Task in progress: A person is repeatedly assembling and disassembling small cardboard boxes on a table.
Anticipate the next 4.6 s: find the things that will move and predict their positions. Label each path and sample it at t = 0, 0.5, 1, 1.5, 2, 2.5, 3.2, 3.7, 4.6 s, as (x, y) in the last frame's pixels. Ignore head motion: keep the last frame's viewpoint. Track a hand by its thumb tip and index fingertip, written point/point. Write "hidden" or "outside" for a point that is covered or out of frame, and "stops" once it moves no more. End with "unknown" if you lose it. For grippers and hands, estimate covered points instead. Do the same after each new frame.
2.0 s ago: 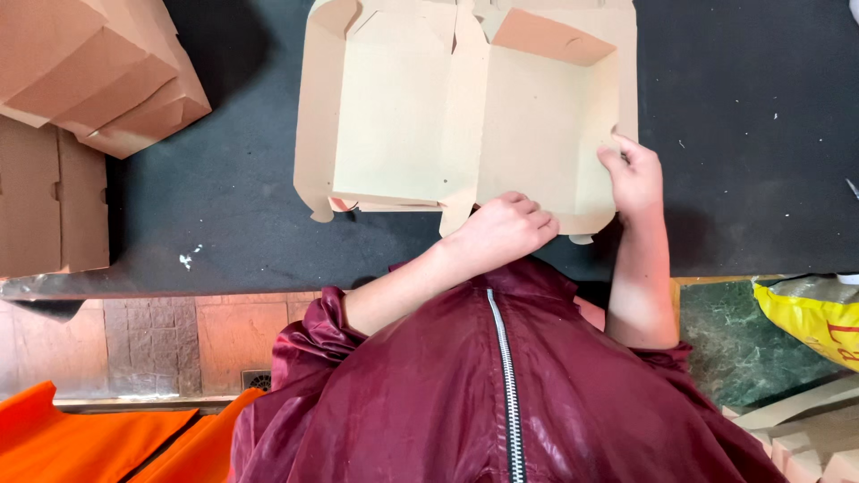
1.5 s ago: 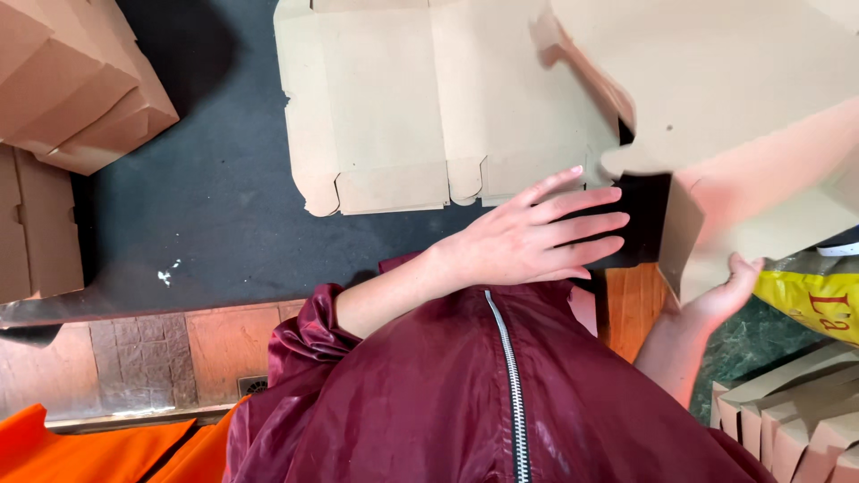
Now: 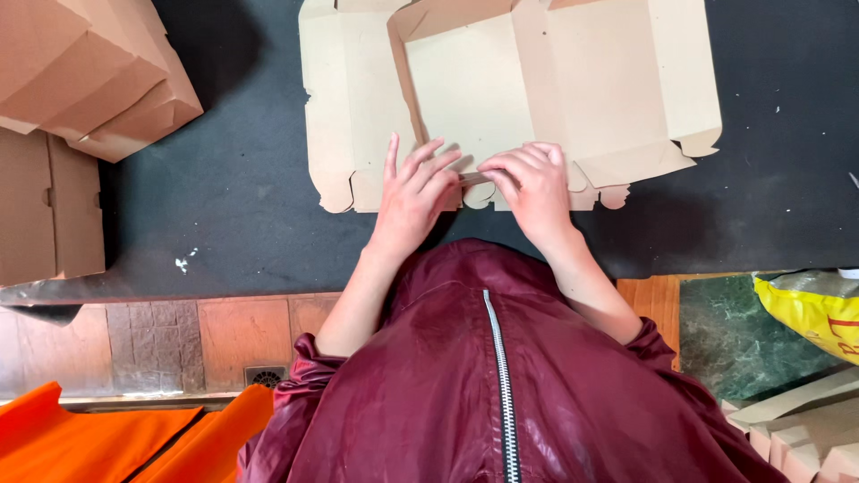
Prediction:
brown cardboard clamshell box: (550, 87) (549, 85) (551, 90) (534, 95) (538, 92) (558, 72) (479, 96) stops
left hand: (461, 183)/(457, 179) (454, 179)/(447, 182) (449, 178)/(447, 180) (386, 176)/(411, 165) (399, 117)/(406, 108) (317, 96)/(307, 94) (323, 92)/(312, 106) (389, 109)/(362, 75) (517, 140)/(511, 89)
right hand: (482, 173)/(482, 169) (474, 162)/(476, 153) (478, 162)/(480, 156) (515, 218)/(507, 211) (725, 157)/(700, 106) outside (622, 46)/outside (614, 38)/outside (557, 45)/(583, 8)

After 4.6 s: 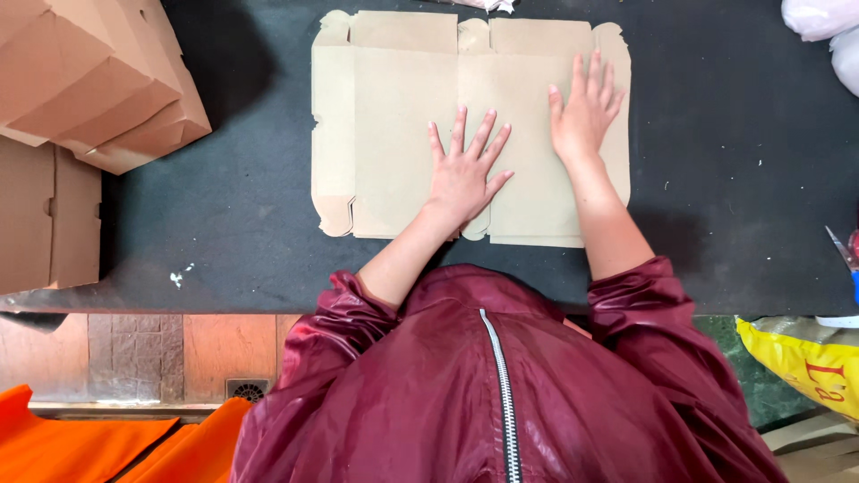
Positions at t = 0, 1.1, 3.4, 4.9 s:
brown cardboard clamshell box: (472, 127) (467, 127) (583, 143) (583, 143)
brown cardboard clamshell box: (47, 60) (47, 60) (19, 88) (447, 116)
left hand: (512, 173)/(509, 125) (396, 129)/(357, 91) (183, 78)/(56, 87) (373, 174)/(329, 168)
right hand: (554, 86)/(579, 54) (529, 146)/(579, 109) (603, 201)/(619, 177) (528, 199)/(556, 152)

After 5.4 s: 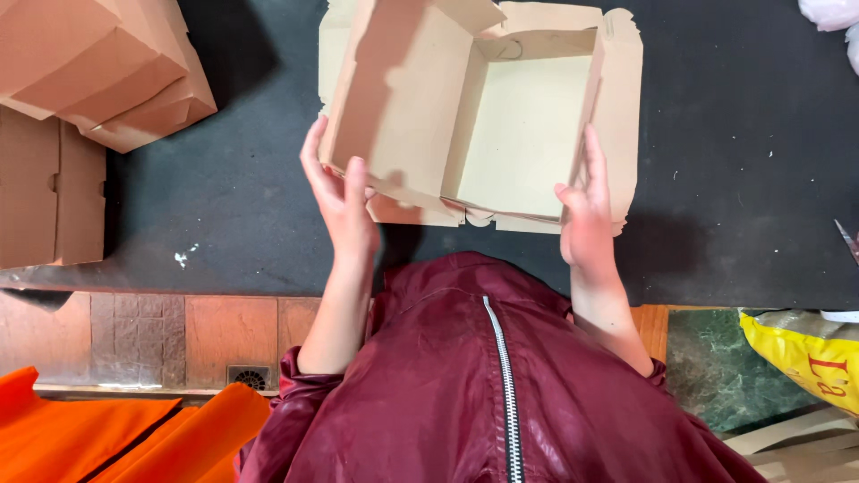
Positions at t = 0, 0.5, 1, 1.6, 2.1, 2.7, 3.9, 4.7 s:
brown cardboard clamshell box: (463, 107) (438, 105) (430, 98) (432, 100) (434, 103) (434, 101) (425, 94) (421, 95)
left hand: (349, 162)/(315, 130) (314, 164)/(304, 151) (495, 204)/(515, 189) (511, 205)/(536, 183) (494, 189)/(492, 193) (494, 183)/(490, 189) (436, 187)/(448, 181) (435, 186)/(448, 182)
right hand: (559, 189)/(592, 126) (558, 163)/(562, 124) (537, 168)/(549, 121) (514, 197)/(509, 182) (505, 193)/(511, 193) (526, 216)/(536, 208) (475, 184)/(482, 182) (474, 180)/(480, 179)

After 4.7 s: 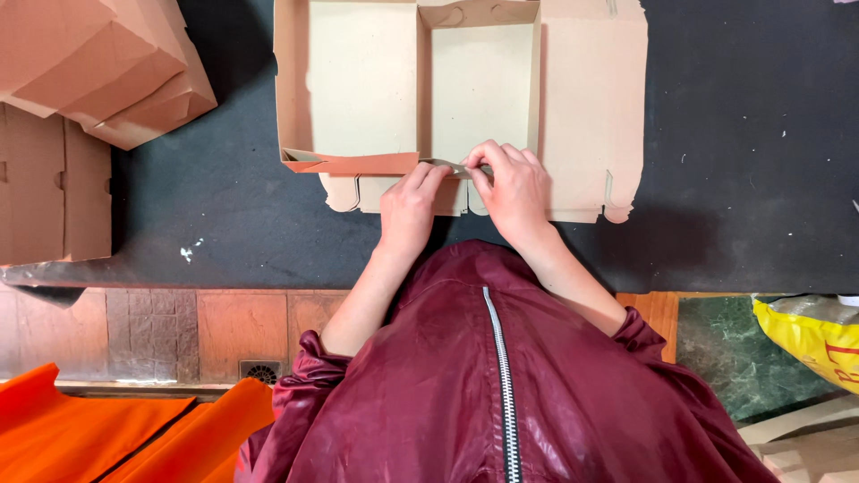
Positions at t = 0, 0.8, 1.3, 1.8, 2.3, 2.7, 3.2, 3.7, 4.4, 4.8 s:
brown cardboard clamshell box: (416, 83) (415, 91) (417, 98) (538, 103) (596, 102) (624, 136) (580, 128) (563, 105) (559, 102) (558, 100)
left hand: (433, 176)/(446, 172) (460, 210)/(462, 199) (485, 231)/(484, 212) (520, 240)/(532, 206) (542, 256)/(572, 212) (509, 190)/(517, 187) (468, 180)/(470, 160) (446, 182)/(448, 181) (460, 181)/(456, 184) (443, 183)/(434, 184)
right hand: (473, 169)/(478, 167) (515, 148)/(527, 120) (547, 137)/(561, 108) (661, 199)/(665, 174) (559, 255)/(549, 237) (589, 280)/(592, 217) (496, 194)/(491, 191) (478, 184)/(485, 187) (475, 176)/(474, 176) (480, 175)/(484, 172)

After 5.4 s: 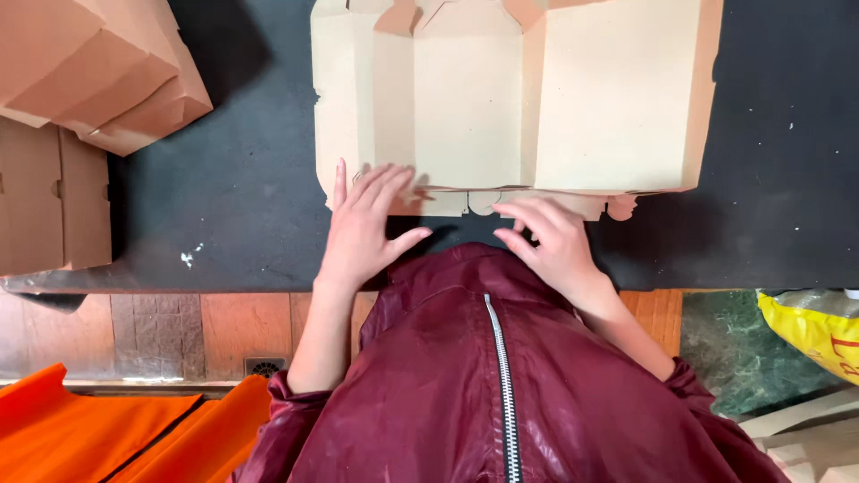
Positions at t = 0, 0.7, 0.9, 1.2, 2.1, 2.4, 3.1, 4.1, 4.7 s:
brown cardboard clamshell box: (534, 97) (539, 95) (542, 95) (541, 92) (452, 97) (423, 92) (422, 91) (423, 89) (468, 123)
left hand: (438, 226)/(415, 168) (492, 174)/(492, 177) (498, 177)/(492, 179) (498, 181)/(489, 186) (403, 197)/(400, 175) (507, 204)/(514, 165) (521, 167)/(513, 168) (514, 164)/(509, 169) (557, 249)/(571, 221)
right hand: (498, 226)/(497, 208) (523, 190)/(515, 183) (521, 190)/(514, 188) (521, 183)/(519, 187) (562, 176)/(559, 172) (527, 181)/(528, 170) (541, 170)/(542, 172) (586, 168)/(587, 172) (632, 151)/(644, 127)

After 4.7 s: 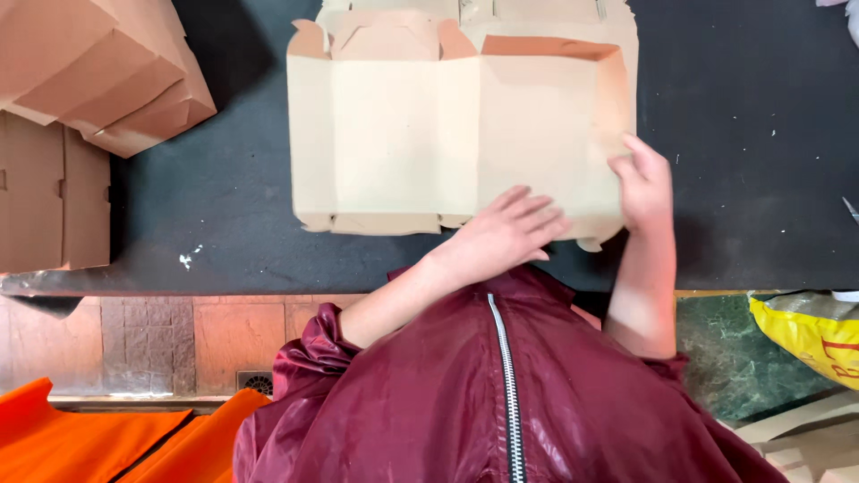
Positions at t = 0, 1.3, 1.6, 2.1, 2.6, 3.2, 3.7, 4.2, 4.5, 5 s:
brown cardboard clamshell box: (463, 134) (560, 119) (541, 118) (540, 118) (534, 118) (540, 121) (536, 121) (507, 98) (489, 118) (483, 98)
left hand: (552, 252)/(565, 224) (417, 122)/(418, 122) (449, 198)/(437, 193) (448, 199)/(446, 201) (406, 205)/(416, 204) (369, 154)/(391, 130) (367, 114)/(366, 108) (337, 105)/(325, 123) (343, 132)/(326, 129) (339, 132)/(322, 139)
right hand: (620, 160)/(630, 137) (540, 252)/(538, 201) (478, 202)/(478, 196) (463, 188)/(468, 183) (481, 254)/(485, 236) (742, 186)/(748, 120) (740, 128)/(727, 126) (669, 62)/(660, 54) (624, 94)/(642, 68) (626, 71)/(657, 34)

